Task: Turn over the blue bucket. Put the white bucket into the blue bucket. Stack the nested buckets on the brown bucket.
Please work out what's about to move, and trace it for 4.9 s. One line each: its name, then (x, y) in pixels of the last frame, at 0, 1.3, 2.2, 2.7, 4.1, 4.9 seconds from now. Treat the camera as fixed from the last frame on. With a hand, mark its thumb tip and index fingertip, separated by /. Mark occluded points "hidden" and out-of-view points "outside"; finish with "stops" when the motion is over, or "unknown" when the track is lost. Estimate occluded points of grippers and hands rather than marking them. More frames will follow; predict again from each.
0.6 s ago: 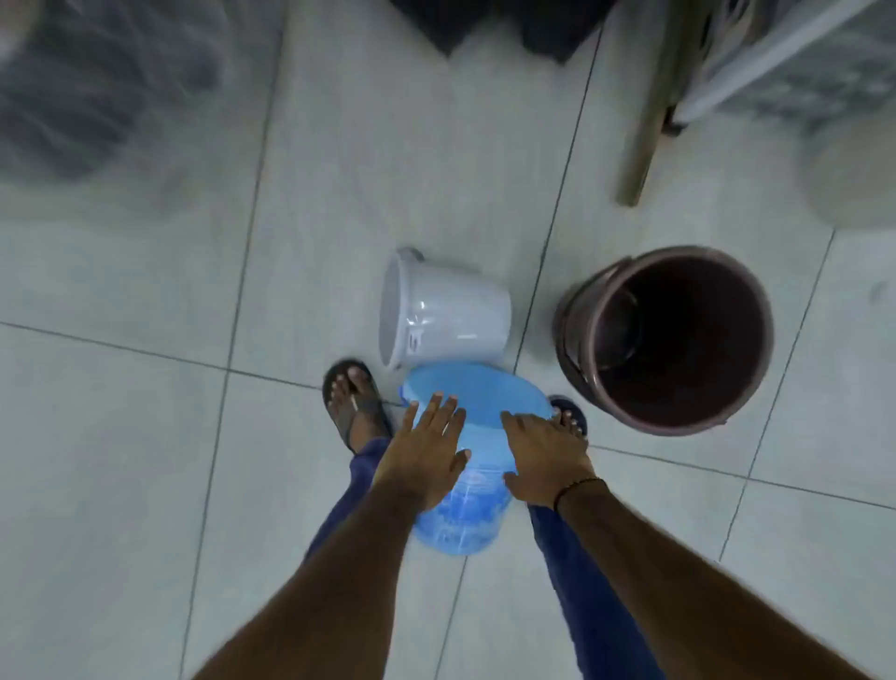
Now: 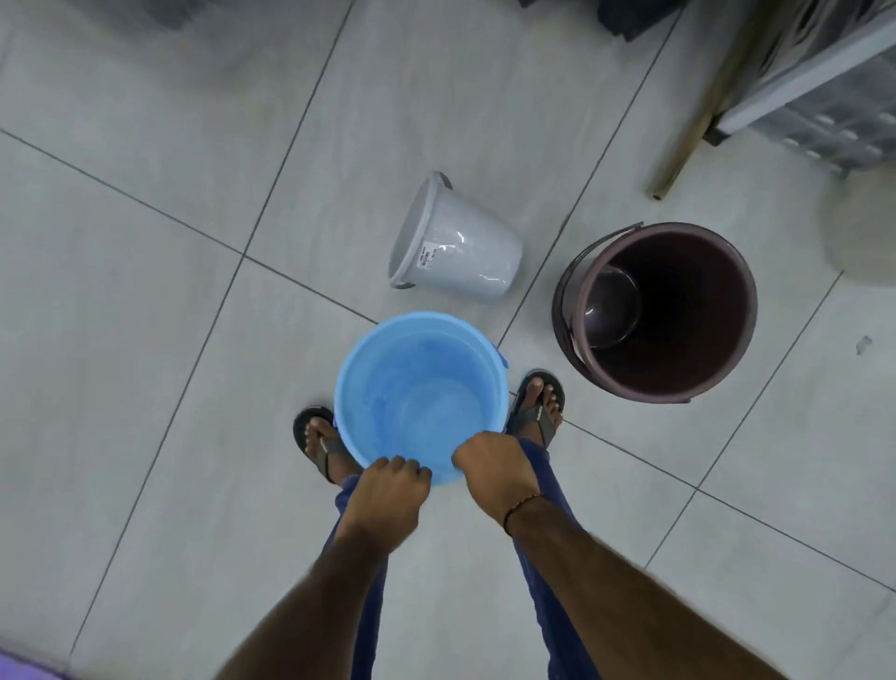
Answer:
blue plastic bucket: (421, 397) (406, 422) (406, 422) (406, 422) (394, 448) (396, 399)
small white bucket: (455, 241) (453, 247) (424, 252) (425, 249) (413, 448) (403, 399)
left hand: (385, 529)/(404, 515) (416, 261)/(415, 255) (402, 319)/(404, 292) (370, 305)/(371, 303) (357, 489)/(334, 479) (313, 384)/(267, 364)
right hand: (485, 460)/(471, 463) (451, 210)/(433, 204) (477, 290)/(453, 268) (466, 298)/(470, 296) (443, 461)/(483, 441) (505, 413)/(527, 402)

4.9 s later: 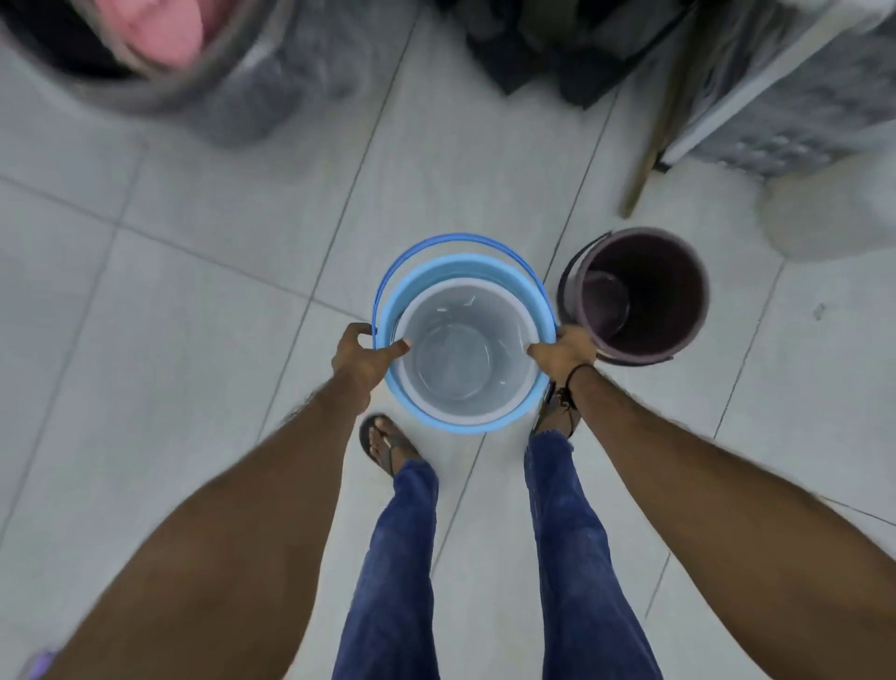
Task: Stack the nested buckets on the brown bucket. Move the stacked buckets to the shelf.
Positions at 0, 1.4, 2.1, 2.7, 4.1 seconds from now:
blue plastic bucket: (465, 341) (649, 288) (644, 282) outside outside
small white bucket: (465, 351) (645, 297) (642, 291) outside outside
dark brown bucket: (636, 296) hidden (625, 311) outside outside
left hand: (419, 327)/(385, 325) (615, 278)/(577, 247) (603, 261)/(571, 240) outside unknown
right hand: (535, 344)/(549, 340) (695, 302)/(711, 311) (705, 282)/(721, 295) outside unknown

